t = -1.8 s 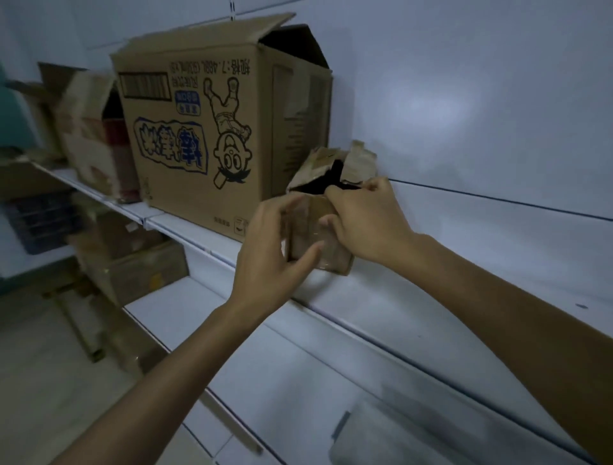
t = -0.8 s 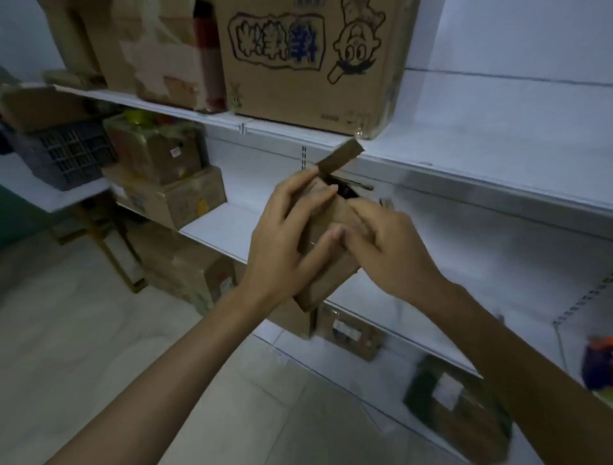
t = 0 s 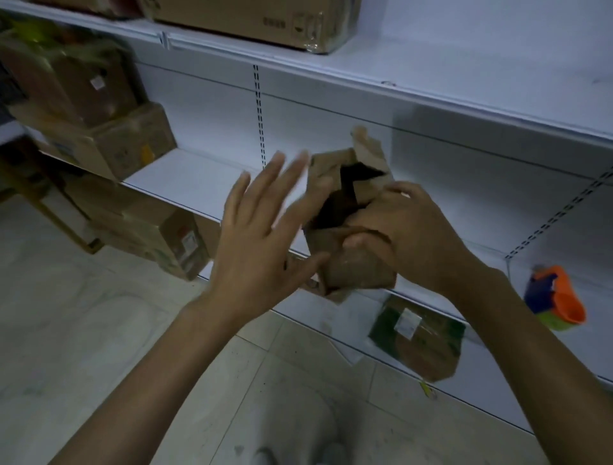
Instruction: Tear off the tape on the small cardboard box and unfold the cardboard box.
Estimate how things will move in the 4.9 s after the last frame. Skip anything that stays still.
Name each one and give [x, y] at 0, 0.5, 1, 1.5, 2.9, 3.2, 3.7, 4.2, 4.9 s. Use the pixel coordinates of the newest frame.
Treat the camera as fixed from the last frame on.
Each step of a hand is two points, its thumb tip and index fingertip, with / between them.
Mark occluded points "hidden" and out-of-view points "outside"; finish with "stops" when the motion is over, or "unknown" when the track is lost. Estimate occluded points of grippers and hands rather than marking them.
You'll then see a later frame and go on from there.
small brown cardboard box: [350, 222] [460, 101] outside [467, 0] outside outside outside outside [448, 9]
strip of clear packing tape: hidden hidden hidden hidden outside outside outside outside [502, 11]
left hand: [330, 245]/[321, 179] [522, 24]/[466, 6] outside outside outside outside outside outside [465, 24]/[475, 5]
right hand: [343, 229]/[334, 228] [501, 51]/[480, 55] outside outside outside outside outside [488, 12]/[482, 17] [525, 15]/[497, 51]

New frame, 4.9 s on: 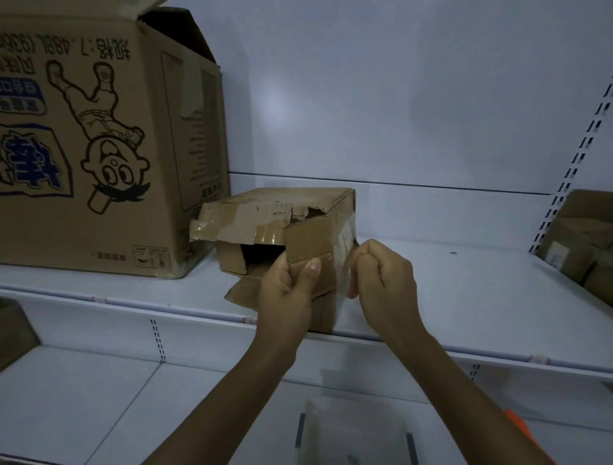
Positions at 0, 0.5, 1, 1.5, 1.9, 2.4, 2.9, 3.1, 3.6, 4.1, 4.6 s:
small brown cardboard box: [292, 247] [297, 245] [303, 246] [305, 243] [303, 241] [306, 242] [304, 241] [302, 245] [297, 241] stops
left hand: [314, 257]/[317, 244] [313, 256]/[312, 239] [323, 265]/[330, 256] [315, 261]/[315, 245] [318, 267]/[326, 259] [312, 261]/[311, 245] [318, 266]/[325, 256] [319, 262]/[327, 257] [310, 256]/[314, 245] [308, 254]/[312, 247] [317, 262]/[326, 253]
right hand: [366, 251]/[355, 275] [335, 252]/[335, 243] [334, 254]/[334, 258] [345, 262]/[345, 258] [332, 256]/[332, 267] [344, 267]/[342, 266] [336, 253]/[335, 262] [337, 262]/[339, 277] [330, 260]/[335, 253] [332, 253]/[336, 254] [334, 251]/[343, 266]

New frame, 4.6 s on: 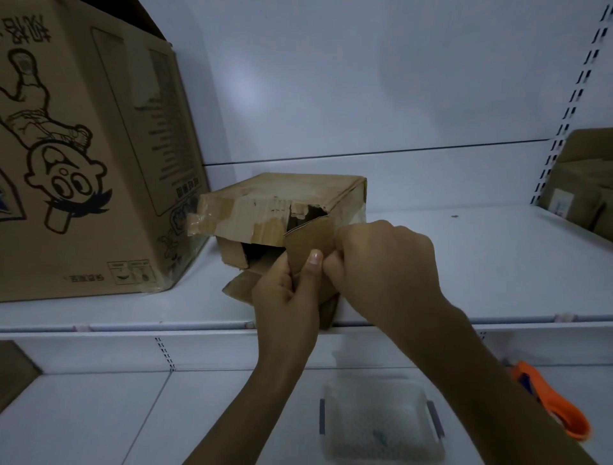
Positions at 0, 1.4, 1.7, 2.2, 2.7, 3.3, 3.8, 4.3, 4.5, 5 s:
small brown cardboard box: [292, 228] [302, 222] [272, 202] [267, 216] [316, 189] [306, 214] [300, 213] [301, 226] [291, 228] [281, 225]
strip of clear packing tape: [351, 219] [364, 220] [387, 185] [350, 202] [356, 192] [293, 252] [302, 242] [271, 249] [313, 218] [390, 215]
left hand: [317, 252]/[325, 240] [244, 220]/[252, 204] [193, 203]/[200, 187] [196, 214]/[202, 197] [274, 181]/[290, 186] [293, 268]/[284, 248] [278, 239]/[278, 259] [273, 201]/[278, 188] [229, 197]/[248, 194] [206, 194]/[231, 190]
right hand: [333, 235]/[345, 251] [403, 200]/[398, 211] [444, 183]/[431, 186] [304, 210]/[339, 179] [339, 182]/[341, 203] [302, 227]/[285, 246] [307, 214]/[298, 240] [280, 236]/[279, 267] [323, 205]/[310, 225] [430, 194]/[425, 200]

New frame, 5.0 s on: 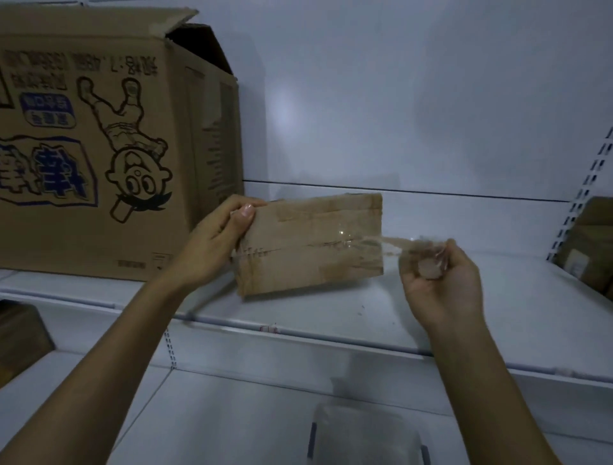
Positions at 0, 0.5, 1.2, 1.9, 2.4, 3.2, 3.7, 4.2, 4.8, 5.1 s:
small brown cardboard box: [308, 244] [324, 249] [320, 247] [322, 249] [326, 250] [303, 248] [306, 247] [332, 252] [319, 259] [319, 259]
strip of clear packing tape: [407, 249] [412, 283] [355, 290] [432, 303] [437, 338] [436, 300] [475, 325] [428, 361] [376, 400] [351, 418]
left hand: [250, 208]/[270, 208] [287, 236]/[290, 211] [356, 222]/[361, 210] [338, 257]/[343, 221] [367, 271]/[340, 237] [299, 272]/[284, 230] [317, 276]/[288, 227] [376, 288]/[347, 226] [341, 351]/[394, 355] [338, 423]/[359, 416]
right hand: [446, 236]/[440, 241] [472, 266]/[443, 263] [346, 266]/[358, 284] [453, 300]/[450, 312] [359, 295]/[374, 273] [438, 277]/[459, 292] [495, 280]/[469, 294] [450, 344]/[441, 329] [353, 383]/[319, 361] outside/[348, 430]

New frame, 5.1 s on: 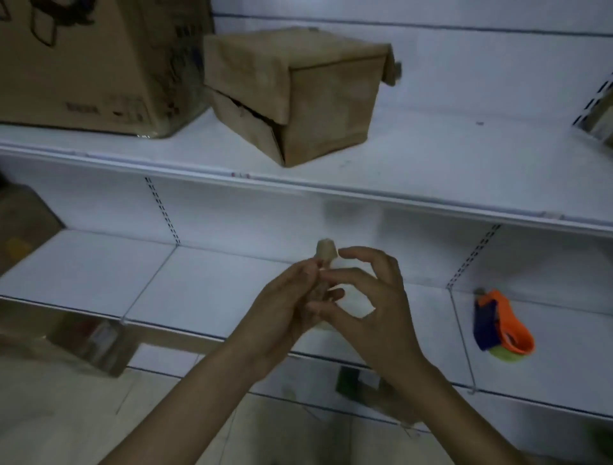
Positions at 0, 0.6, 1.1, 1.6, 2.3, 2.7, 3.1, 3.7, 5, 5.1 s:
small brown cardboard box: [292, 91] [292, 91] [292, 91] [289, 81] [288, 86] [298, 78] [329, 91] [372, 97] [301, 4] outside
strip of clear packing tape: [325, 261] [340, 294] [340, 304] [340, 314] stops
left hand: [310, 262]/[334, 262] [332, 286]/[327, 293] [327, 249]/[335, 243] [301, 140]/[268, 44] [320, 151]/[286, 82] [371, 150]/[369, 145] [282, 79]/[256, 49] [306, 94]/[338, 51] outside outside
right hand: [309, 300]/[317, 263] [346, 297]/[345, 296] [346, 292]/[341, 296] [287, 142]/[287, 43] outside/[332, 54] outside/[354, 50] [402, 69]/[394, 31] [459, 87]/[465, 64] [362, 23]/outside outside

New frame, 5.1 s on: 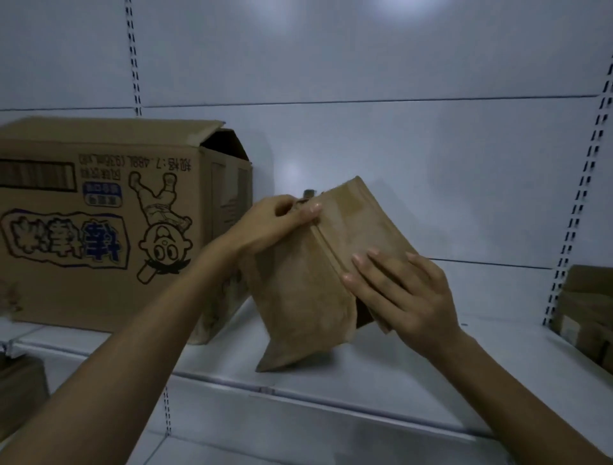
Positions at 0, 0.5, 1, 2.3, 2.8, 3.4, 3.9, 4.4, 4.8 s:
small brown cardboard box: [321, 268] [319, 254] [330, 268] [382, 259] [371, 313] [359, 348] [359, 358] outside outside
left hand: [324, 205]/[319, 215] [325, 198]/[301, 168] [370, 243]/[355, 185] [318, 301]/[320, 293] [325, 324]/[357, 302] [307, 377]/[344, 326] [316, 337]/[275, 286] outside outside
right hand: [364, 278]/[349, 263] [363, 323]/[379, 219] [338, 283]/[388, 214] [403, 277]/[441, 262] [427, 280]/[394, 277] [429, 303]/[411, 299] [421, 327]/[398, 311] [372, 413]/[366, 411] outside

